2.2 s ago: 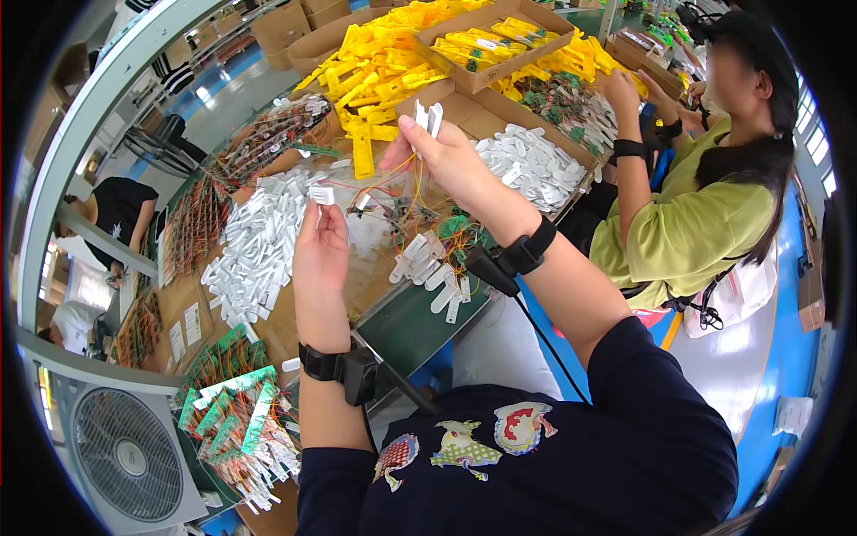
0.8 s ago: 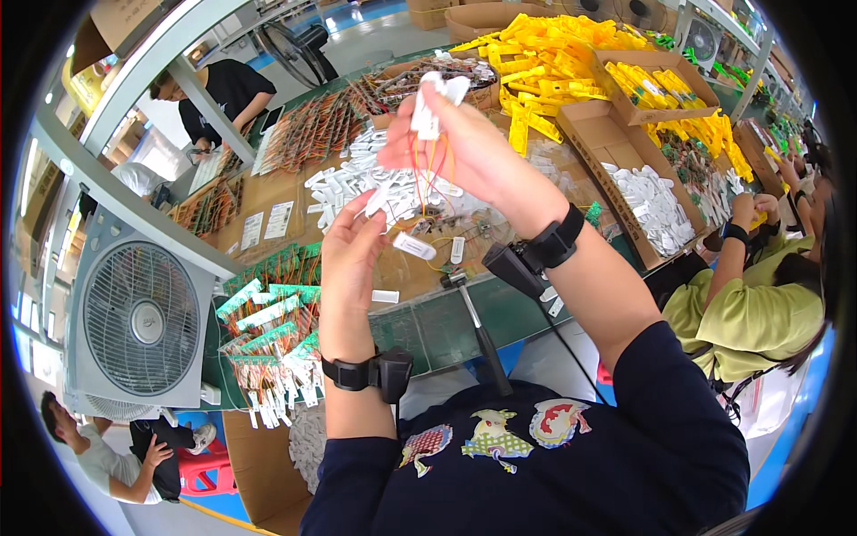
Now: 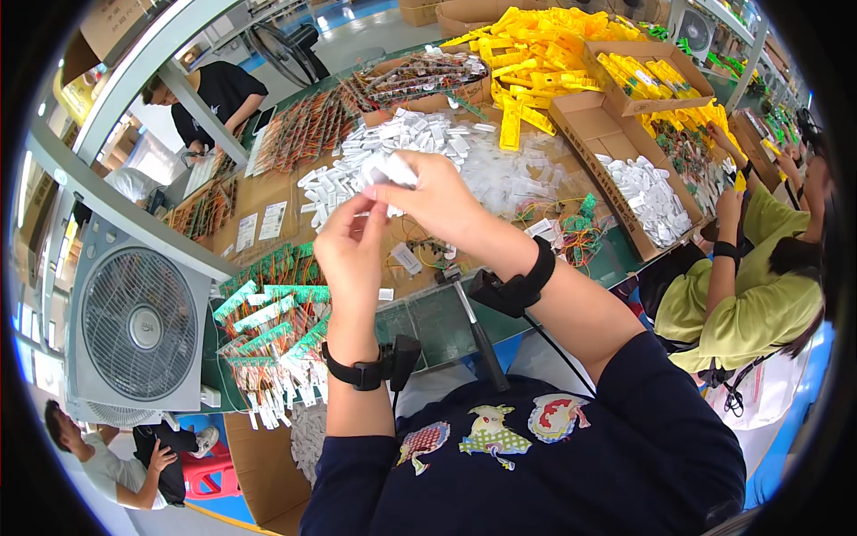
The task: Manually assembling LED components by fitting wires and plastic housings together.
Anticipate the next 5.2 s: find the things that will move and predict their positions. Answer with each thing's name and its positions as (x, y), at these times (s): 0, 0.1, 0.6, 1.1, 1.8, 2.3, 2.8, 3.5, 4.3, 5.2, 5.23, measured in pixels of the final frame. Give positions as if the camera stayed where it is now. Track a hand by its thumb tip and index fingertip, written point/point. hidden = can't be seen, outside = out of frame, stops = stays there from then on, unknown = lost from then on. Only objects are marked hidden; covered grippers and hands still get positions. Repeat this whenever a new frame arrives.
bunch of wired white LED housings: (391, 170) (403, 148) (447, 147) (503, 130) (470, 172) (512, 144) (468, 164) (499, 146) (454, 158) (442, 125) (445, 122)
white wired LED housing: (406, 259) (406, 259) (402, 229) (339, 218) (371, 206) (336, 212) (372, 191) (322, 218) (347, 251) (350, 272) (351, 274)
left hand: (376, 204)/(374, 199) (364, 212)/(355, 213) (420, 233)/(395, 230) (361, 205)/(358, 214) (386, 201)/(393, 204) (340, 208)/(353, 208) (396, 202)/(400, 188) (345, 214)/(347, 218) (373, 243)/(378, 230) (365, 268)/(364, 259) (367, 271)/(365, 262)
right hand: (370, 191)/(379, 181) (376, 173)/(388, 168) (419, 146)/(412, 159) (500, 112)/(470, 125) (471, 148)/(431, 162) (501, 132)/(474, 132) (443, 162)/(427, 165) (478, 134)/(457, 145) (420, 161)/(404, 173) (427, 106)/(402, 128) (429, 104)/(403, 124)

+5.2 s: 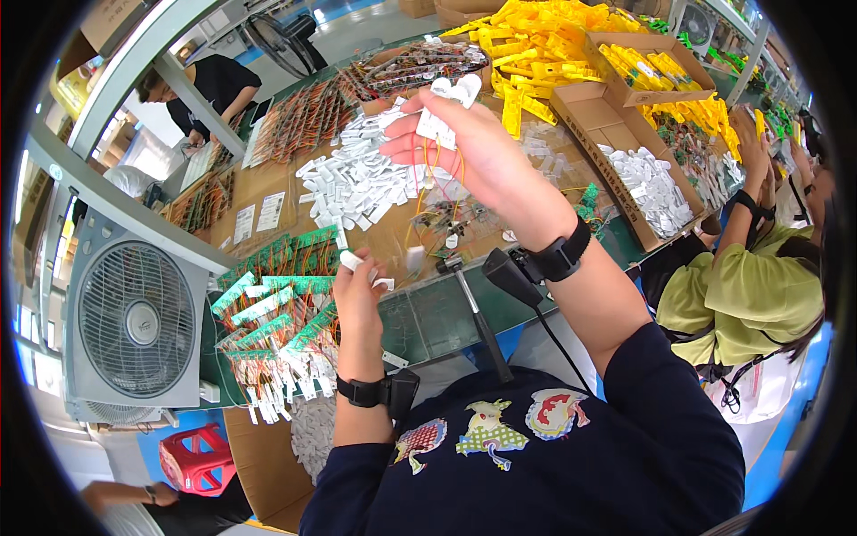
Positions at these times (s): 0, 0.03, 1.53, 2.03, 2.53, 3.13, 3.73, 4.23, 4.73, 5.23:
bunch of wired white LED housings: (446, 110) (449, 107) (481, 134) (477, 155) (472, 164) (439, 99) (389, 190) (364, 209) (404, 199) (390, 193)
white wired LED housing: (351, 261) (351, 264) (412, 263) (414, 272) (413, 290) (366, 229) (351, 320) (323, 328) (345, 298) hidden
left hand: (366, 257)/(364, 248) (368, 261)/(366, 251) (434, 252)/(429, 243) (442, 264)/(435, 253) (439, 284)/(425, 284) (384, 222)/(387, 229) (368, 307)/(372, 316) (339, 310)/(347, 320) (363, 284)/(370, 295) (375, 257)/(356, 226)
right hand: (430, 90)/(404, 113) (433, 88)/(406, 109) (468, 110)/(435, 128) (457, 137)/(429, 153) (453, 146)/(428, 158) (415, 90)/(401, 106) (377, 159)/(353, 173) (349, 185)/(326, 198) (392, 172)/(360, 190) (359, 200)/(356, 209)

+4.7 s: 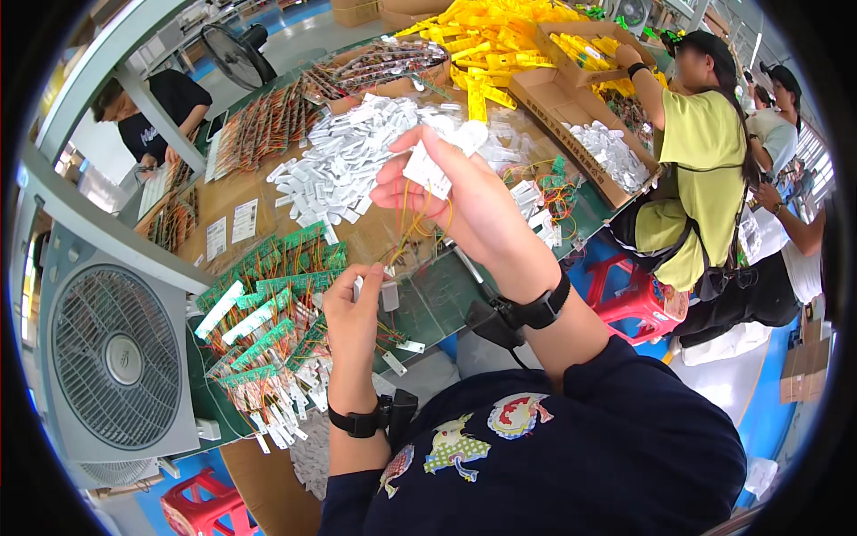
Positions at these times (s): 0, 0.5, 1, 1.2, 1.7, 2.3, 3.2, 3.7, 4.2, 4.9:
bunch of wired white LED housings: (441, 158) (412, 160) (374, 199) (342, 204) (320, 227) (316, 237) (414, 248) (399, 241) (410, 238) (401, 234)
left hand: (376, 266)/(383, 278) (384, 237)/(359, 209) (408, 212)/(399, 194) (386, 212)/(383, 193) (352, 207)/(353, 204) (348, 223)/(353, 219) (436, 245)/(431, 246) (436, 241)/(432, 247) (444, 244)/(438, 251) (425, 240)/(427, 249)
right hand: (429, 132)/(392, 154) (387, 167)/(375, 182) (402, 232)/(393, 185) (437, 233)/(434, 216) (438, 231)/(438, 237) (488, 161)/(477, 170) (481, 184)/(468, 200) (493, 181)/(483, 203) (489, 225)/(480, 242) (529, 171)/(513, 190)

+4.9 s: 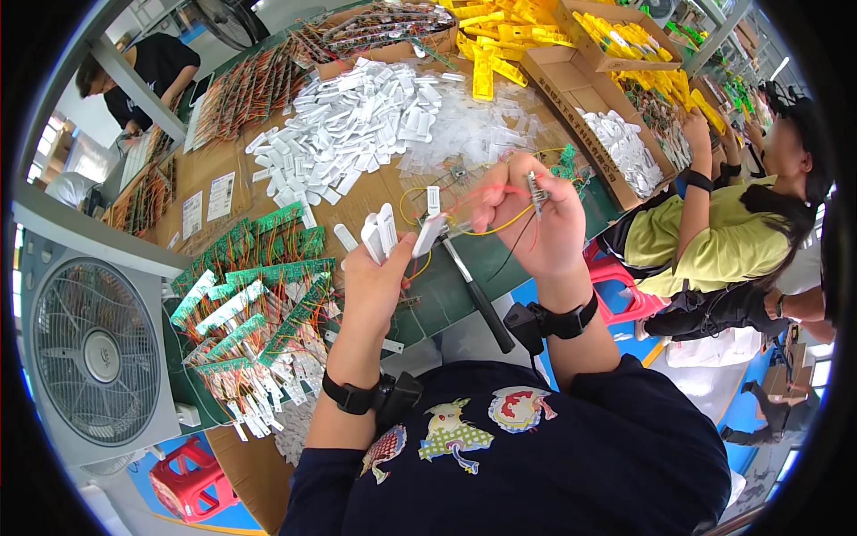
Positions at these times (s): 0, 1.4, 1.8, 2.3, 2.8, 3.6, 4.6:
bunch of wired white LED housings: (380, 234) (217, 301) (237, 289) (297, 242) (314, 248) (318, 259) (277, 253)
white wired LED housing: (345, 237) (343, 231) (358, 212) (342, 230) hidden hidden hidden
white wired LED housing: (503, 198) (503, 198) (503, 198) (503, 198) (502, 198) (482, 210) (382, 184)
left hand: (410, 237)/(411, 245) (233, 313)/(242, 282) (259, 278)/(278, 286) (314, 230)/(336, 220) (352, 247)/(348, 234) (354, 260)/(348, 255) (321, 238)/(314, 210)
right hand: (542, 178)/(520, 199) (344, 236)/(357, 227) (365, 230)/(371, 216) (351, 253)/(357, 230) (521, 206)/(520, 198) (496, 200)/(492, 193) (408, 188)/(414, 174)

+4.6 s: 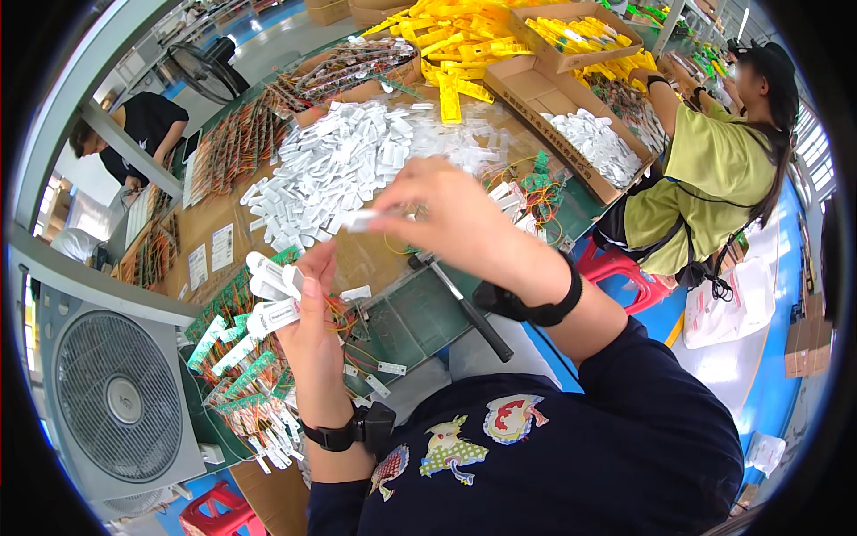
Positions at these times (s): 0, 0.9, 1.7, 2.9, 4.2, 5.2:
bunch of wired white LED housings: (274, 291) (270, 307) (282, 283) (281, 301) (235, 342) (228, 346)
white wired LED housing: hidden (397, 220) (321, 266) hidden hidden hidden
left hand: (310, 274)/(303, 250) (299, 293)/(289, 280) (328, 267)/(302, 251) (322, 286)/(305, 271) (273, 316)/(255, 306) (262, 321)/(246, 311)
right hand: (380, 220)/(385, 206) (404, 228)/(410, 220) (328, 253)/(338, 244) (560, 272)/(562, 252) (426, 286)/(429, 277) (541, 250)/(550, 238)

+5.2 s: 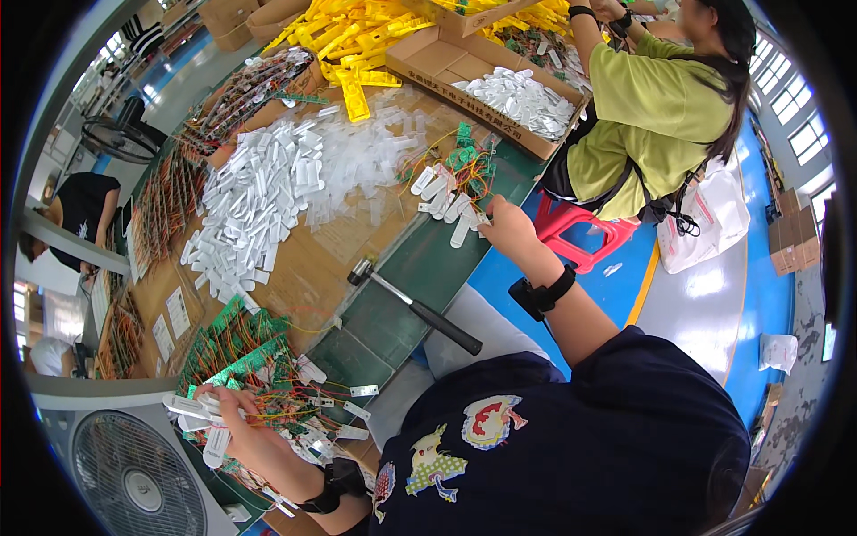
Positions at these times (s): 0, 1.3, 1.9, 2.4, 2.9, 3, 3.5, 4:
bunch of wired white LED housings: (201, 421) (202, 431) (201, 443) (199, 440) (196, 449) (191, 461) (180, 464) (163, 450)
green circuit board with wired white LED tabs: (479, 218) (404, 65) (323, 302) (327, 315) stops
green circuit board with wired white LED tabs: hidden hidden hidden (363, 155) (284, 329) (283, 341) hidden hidden
green circuit board with wired white LED tabs: hidden hidden hidden hidden hidden hidden (443, 199) (449, 181)
left hand: (221, 389)/(206, 381) (221, 403)/(207, 395) (216, 411)/(201, 406) (216, 411)/(201, 404) (208, 418)/(195, 413) (199, 425)/(188, 421) (184, 427)/(175, 421) (168, 414)/(160, 406)
right hand: (485, 226)/(492, 211) (426, 28)/outside (339, 259)/(337, 240) (388, 89)/(398, 92) (289, 303)/(290, 293) (292, 316)/(291, 306) (441, 226)/(446, 212) (441, 220)/(450, 206)

